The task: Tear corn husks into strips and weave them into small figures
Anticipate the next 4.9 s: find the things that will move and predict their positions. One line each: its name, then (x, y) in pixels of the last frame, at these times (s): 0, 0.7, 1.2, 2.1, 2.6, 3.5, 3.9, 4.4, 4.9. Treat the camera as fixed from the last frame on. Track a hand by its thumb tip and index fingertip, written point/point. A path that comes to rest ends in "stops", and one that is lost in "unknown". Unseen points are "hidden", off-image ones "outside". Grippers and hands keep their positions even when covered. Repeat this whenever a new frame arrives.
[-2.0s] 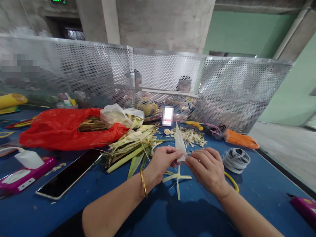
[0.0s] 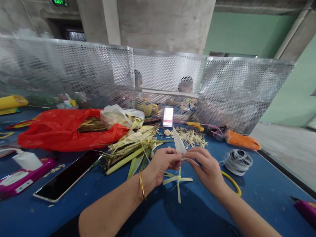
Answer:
pale corn husk piece: (179, 144) (181, 144) (185, 145) (179, 147) (182, 148) (183, 150) (181, 148) (182, 149) (185, 151)
right hand: (190, 158)/(184, 158) (188, 157)/(187, 161) (188, 156)/(191, 153) (190, 157)/(185, 157) (189, 156)/(188, 160) (187, 155)/(194, 155) (189, 157)/(184, 157) (188, 157)/(185, 160) (190, 156)/(191, 157)

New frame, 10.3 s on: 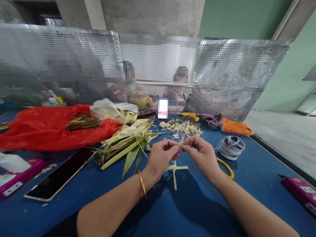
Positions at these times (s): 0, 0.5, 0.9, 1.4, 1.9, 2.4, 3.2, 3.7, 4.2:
pale corn husk piece: (180, 144) (178, 143) (180, 144) (179, 146) (180, 144) (180, 143) (172, 141) stops
red and yellow scissors: (214, 164) (214, 164) (214, 164) (214, 164) (214, 164) (214, 164) (207, 160) (210, 154) (202, 159)
left hand: (181, 147)/(181, 148) (179, 145)/(178, 148) (180, 146)/(181, 147) (180, 143)/(179, 147) (181, 147)/(181, 147) (181, 142)/(180, 144) (170, 138)/(171, 141) (169, 138)/(170, 140) (173, 138)/(171, 139)
right hand: (183, 145)/(185, 147) (182, 147)/(181, 149) (182, 146)/(185, 146) (183, 146)/(182, 149) (182, 145)/(181, 146) (182, 145)/(183, 148) (218, 167)/(209, 155) (204, 157)/(198, 144) (194, 167)/(191, 148)

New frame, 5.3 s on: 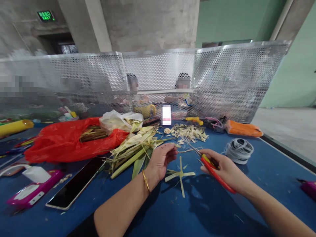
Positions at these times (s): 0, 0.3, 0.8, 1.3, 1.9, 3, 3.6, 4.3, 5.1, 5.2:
pale corn husk piece: (176, 145) (175, 141) (179, 142) (178, 142) (181, 149) (196, 166) (201, 174) (193, 166) (189, 161) (190, 163)
red and yellow scissors: (208, 163) (206, 164) (203, 166) (205, 163) (210, 177) (211, 179) (211, 179) (211, 179) (253, 196) (262, 200)
spool of gray-white thread: (239, 151) (239, 151) (239, 151) (239, 151) (239, 151) (239, 151) (225, 152) (236, 151) stops
left hand: (175, 144)/(175, 146) (172, 143)/(172, 143) (175, 146)/(174, 145) (174, 145)/(174, 144) (182, 149)/(180, 150) (198, 166)/(197, 168) (202, 175)/(206, 179) (192, 166)/(192, 169) (189, 163)/(189, 165) (189, 163)/(189, 166)
right hand: (199, 167)/(196, 154) (199, 171)/(196, 155) (195, 171)/(192, 157) (199, 165)/(198, 155) (209, 175)/(212, 176) (213, 165)/(211, 168) (200, 208)/(201, 210) (237, 154)/(230, 139) (246, 200)/(235, 183) (260, 204)/(244, 188)

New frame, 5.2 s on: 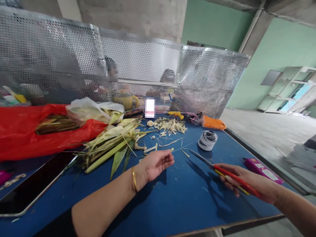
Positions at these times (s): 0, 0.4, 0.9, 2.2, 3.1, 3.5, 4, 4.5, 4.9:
pale corn husk piece: (171, 151) (173, 151) (175, 151) (161, 141) hidden hidden hidden hidden hidden
cross-shaped woven husk figure: (166, 158) (166, 158) (166, 158) (166, 158) (161, 147) (165, 148) (166, 149) (163, 145) (163, 149)
red and yellow scissors: (222, 171) (209, 164) (206, 165) (210, 166) stops
length of thin white thread: (190, 145) (182, 145) hidden (183, 170) stops
left hand: (171, 151)/(170, 153) (171, 152)/(172, 153) (175, 149)/(174, 151) (162, 141)/(161, 139) (168, 145)/(168, 147) (172, 147)/(174, 147) (172, 149)/(176, 149) (170, 145)/(170, 147) (170, 148)/(171, 150)
right hand: (221, 175)/(211, 167) (205, 155)/(202, 165) (204, 165)/(205, 163) (180, 137)/(180, 140) (175, 144)/(176, 148) (171, 149)/(172, 151) (172, 147)/(174, 149) (177, 143)/(175, 140) (173, 149)/(170, 152)

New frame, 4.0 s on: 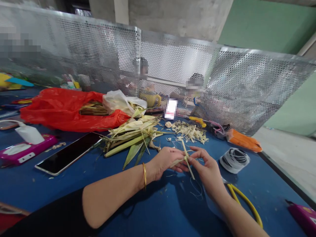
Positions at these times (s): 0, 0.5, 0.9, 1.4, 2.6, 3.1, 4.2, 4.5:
left hand: (189, 159)/(193, 160) (187, 154)/(186, 156) (186, 157)/(187, 160) (188, 160)/(187, 167) (194, 159)/(187, 154) (194, 161)/(187, 155) (190, 162)/(188, 159) (188, 161)/(187, 163)
right hand: (189, 156)/(191, 160) (196, 154)/(193, 150) (190, 159)/(185, 162) (189, 158)/(191, 161) (191, 155)/(194, 159) (191, 154)/(194, 159) (190, 159)/(187, 164) (191, 158)/(187, 164)

